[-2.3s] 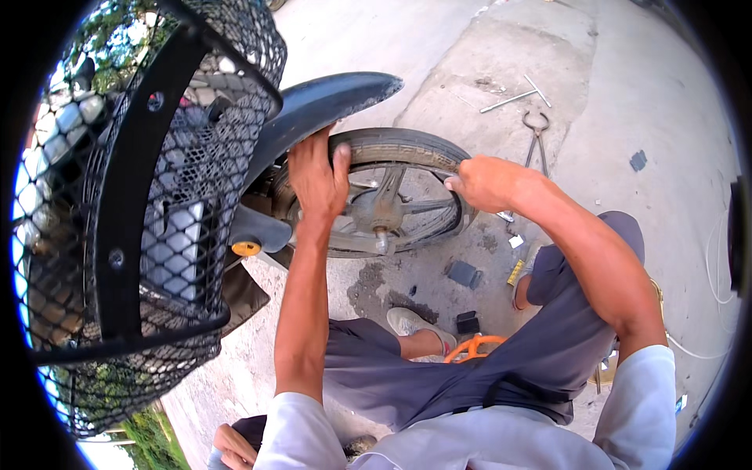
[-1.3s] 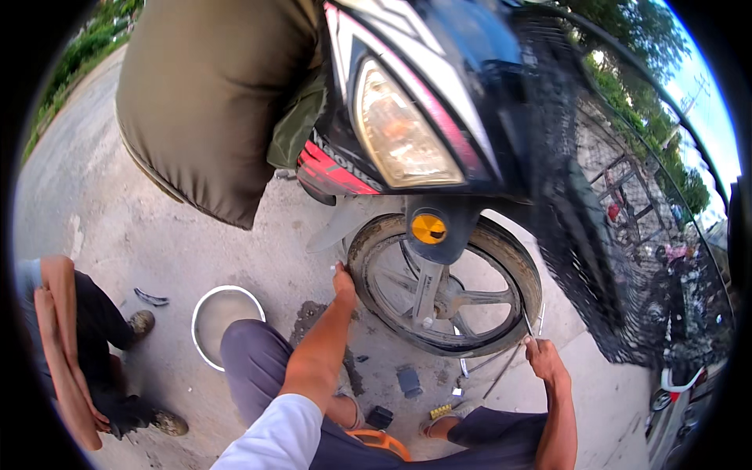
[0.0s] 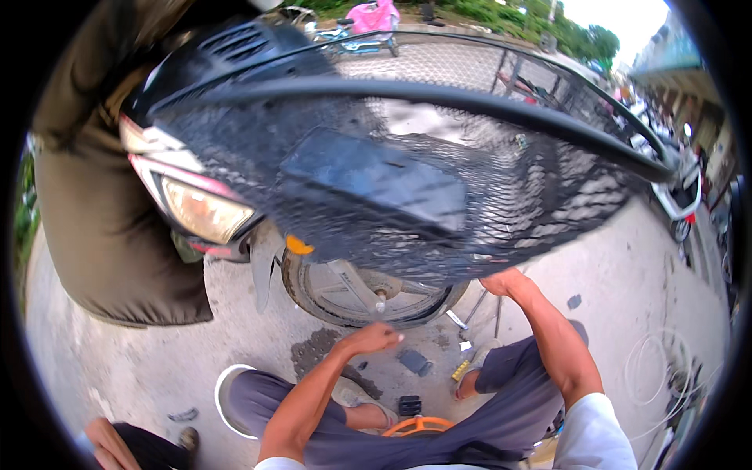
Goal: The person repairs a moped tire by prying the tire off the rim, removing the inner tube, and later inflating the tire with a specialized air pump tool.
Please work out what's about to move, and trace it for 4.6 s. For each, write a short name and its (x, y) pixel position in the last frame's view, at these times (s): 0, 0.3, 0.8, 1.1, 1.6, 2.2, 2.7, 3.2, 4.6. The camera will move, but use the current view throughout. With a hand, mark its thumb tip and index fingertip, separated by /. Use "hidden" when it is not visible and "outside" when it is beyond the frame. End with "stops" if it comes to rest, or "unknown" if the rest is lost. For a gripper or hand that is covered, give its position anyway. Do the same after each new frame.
flat metal tire lever: hidden (459, 264) (448, 286) (450, 295) (459, 350) (447, 328) (419, 290) hidden (406, 281)
moped front wheel with tire: (374, 288) (407, 278) (411, 269) (412, 269) (394, 271) (397, 265) (415, 271) stops
left hand: (403, 338)/(393, 341) (410, 268)/(393, 255) (420, 230)/(413, 227) (419, 230)/(408, 227) (442, 268)/(429, 261) (432, 268)/(432, 258) (387, 233)/(398, 227) (379, 234)/(383, 241) (377, 234)/(392, 225)
right hand: (469, 271)/(479, 273) (465, 274)/(476, 284) (453, 288)/(461, 290) (455, 303)/(458, 312) (461, 333)/(450, 345) (448, 319)/(435, 333) (421, 295)/(414, 312) (411, 271)/(403, 286) (410, 298)/(412, 298)

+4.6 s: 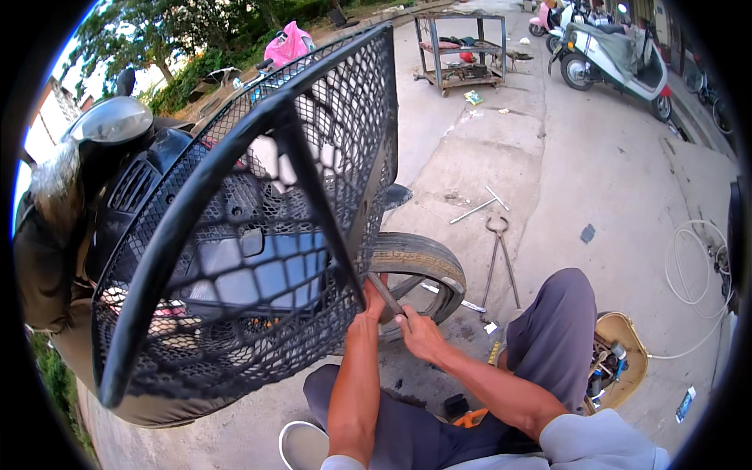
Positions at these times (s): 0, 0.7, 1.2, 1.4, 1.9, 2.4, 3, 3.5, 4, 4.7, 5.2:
flat metal tire lever: (391, 302) (463, 337) (430, 306) (424, 307) (420, 305) (417, 303) (437, 330) (482, 314) hidden hidden (442, 241)
moped front wheel with tire: (399, 286) (363, 327) (372, 303) (374, 292) (378, 294) (389, 283) (367, 317) (370, 316) (351, 332) (397, 326) (392, 288)
left hand: (345, 270)/(359, 254) (369, 262)/(373, 255) (388, 256)/(387, 254) (387, 256)/(386, 256) (379, 253)/(385, 255) (394, 242)/(406, 241) (378, 251)/(388, 246) (377, 247)/(388, 241) (348, 276)/(353, 271) (339, 266)/(345, 261) (354, 275)/(334, 266)
right hand: (400, 317)/(404, 316) (419, 310)/(420, 308) (428, 311)/(433, 324) (431, 323)/(431, 326) (429, 336)/(426, 327) (416, 331)/(414, 327) (426, 333)/(424, 336) (454, 284)/(455, 292) (452, 261)/(445, 251) (459, 226)/(471, 218) (460, 246)/(476, 238)

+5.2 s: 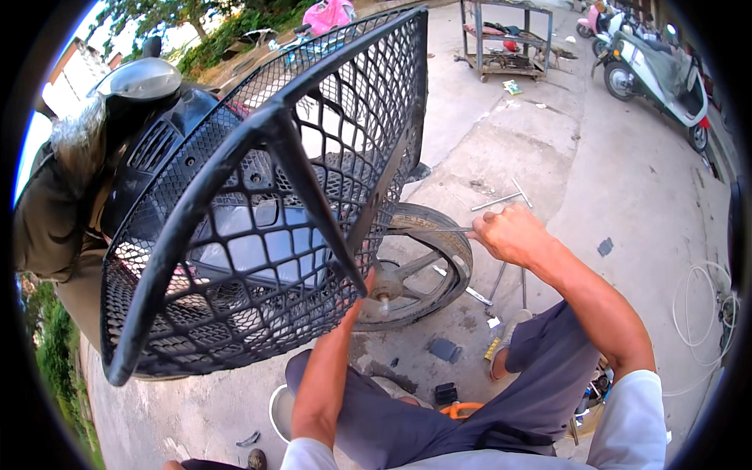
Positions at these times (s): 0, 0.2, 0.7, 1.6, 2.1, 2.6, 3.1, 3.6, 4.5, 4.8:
flat metal tire lever: (456, 229) (446, 234) (465, 237) (494, 224) (504, 242) (500, 235) (499, 255) (486, 301) (412, 278) (404, 274)
moped front wheel with tire: (399, 268) (396, 271) (394, 268) (387, 275) (399, 263) (400, 264) (398, 261) (390, 291) (384, 272) (388, 267)
left hand: (363, 249)/(345, 238) (359, 205)/(342, 191) (345, 201)/(335, 205) (343, 327)/(345, 326) (304, 302)/(317, 298) (306, 303)/(314, 300) (316, 318)/(326, 311) (383, 351)/(380, 349) (385, 246)/(385, 210) (384, 247)/(386, 210)
right hand: (474, 238)/(491, 232) (473, 243)/(490, 236) (486, 236)/(503, 227) (519, 222)/(528, 223) (537, 255)/(544, 264) (530, 250)/(540, 263) (524, 277)/(529, 289) (478, 321)/(472, 325) (419, 290)/(413, 300) (411, 282)/(407, 291)

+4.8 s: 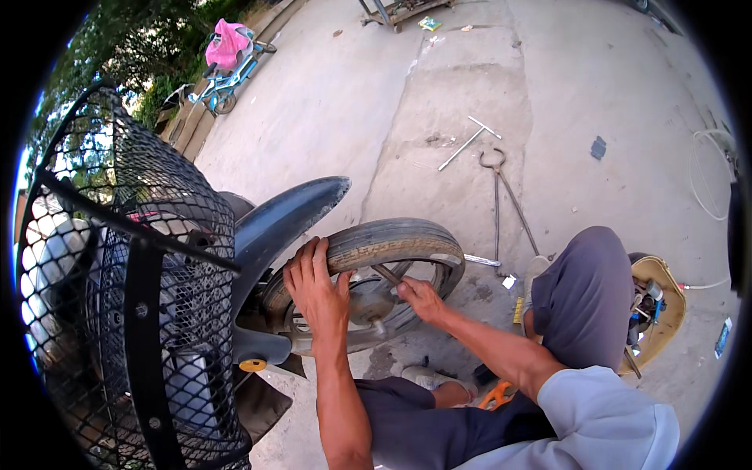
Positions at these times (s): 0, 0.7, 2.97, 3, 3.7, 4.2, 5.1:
flat metal tire lever: (391, 278) (381, 286) (386, 257) (382, 257) (428, 242) (438, 296) (393, 283)
moped front wheel with tire: (367, 286) (369, 287) (402, 266) (401, 267) (377, 285) (367, 285) (362, 284)
left hand: (347, 274)/(325, 241) (340, 278)/(318, 247) (341, 251)/(340, 241) (336, 251)/(339, 240) (321, 259)/(327, 244) (391, 245)/(389, 239) (327, 279)/(333, 259)
right hand: (401, 285)/(403, 293) (388, 297)/(392, 307) (433, 231)/(466, 227) (432, 229)/(465, 222) (456, 228)/(472, 215) (458, 309)/(457, 307) (409, 292)/(410, 289)

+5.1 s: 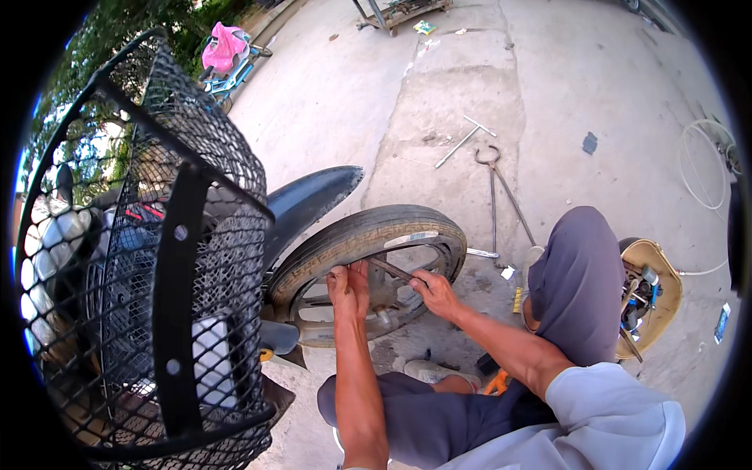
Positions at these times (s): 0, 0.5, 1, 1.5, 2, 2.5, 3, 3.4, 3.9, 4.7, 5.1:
flat metal tire lever: (397, 271) (386, 269) (373, 294) (384, 284) (401, 282) (429, 227) (462, 266) (479, 302) (481, 325) stops
moped front wheel with tire: (367, 275) (365, 272) (366, 274) (380, 270) (406, 266) (413, 266) (407, 262) (388, 265) (377, 277) (387, 269) hidden
left hand: (334, 268)/(338, 249) (325, 279)/(332, 247) (310, 284)/(323, 255) (324, 267)/(333, 244) (337, 252)/(343, 241) (338, 240)/(339, 238) (341, 245)/(344, 238) (342, 246)/(342, 244) (341, 246)/(350, 242) (376, 236)/(376, 246) (385, 240)/(385, 248)
right hand: (413, 282)/(413, 279) (404, 271)/(402, 269) (393, 307)/(393, 311) (403, 300)/(407, 310) (402, 279)/(414, 294) (387, 237)/(402, 246) (478, 277)/(486, 270) (471, 285)/(481, 284) (395, 212)/(401, 196) (317, 231)/(332, 219) (345, 227)/(350, 213)

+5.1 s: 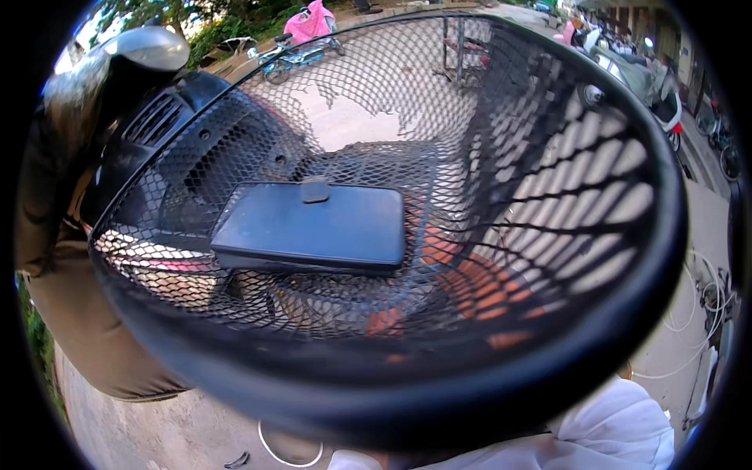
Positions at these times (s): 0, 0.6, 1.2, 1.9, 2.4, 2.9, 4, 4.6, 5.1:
moped front wheel with tire: hidden hidden hidden (406, 276) (390, 274) (390, 270) (407, 271) (371, 283) (370, 272)
left hand: (408, 246)/(401, 254) (411, 250)/(402, 253) (407, 254)/(396, 251) (404, 263)/(392, 258) (429, 265)/(430, 258) (404, 254)/(404, 245) (410, 254)/(407, 252) (405, 254)/(403, 247) (413, 245)/(415, 242)
right hand: (385, 218)/(392, 209) (396, 226)/(400, 202) (403, 236)/(406, 198) (434, 236)/(430, 218) (439, 225)/(434, 232) (410, 219)/(416, 218) (422, 249)/(420, 214) (429, 238)/(426, 221) (433, 235)/(430, 217)

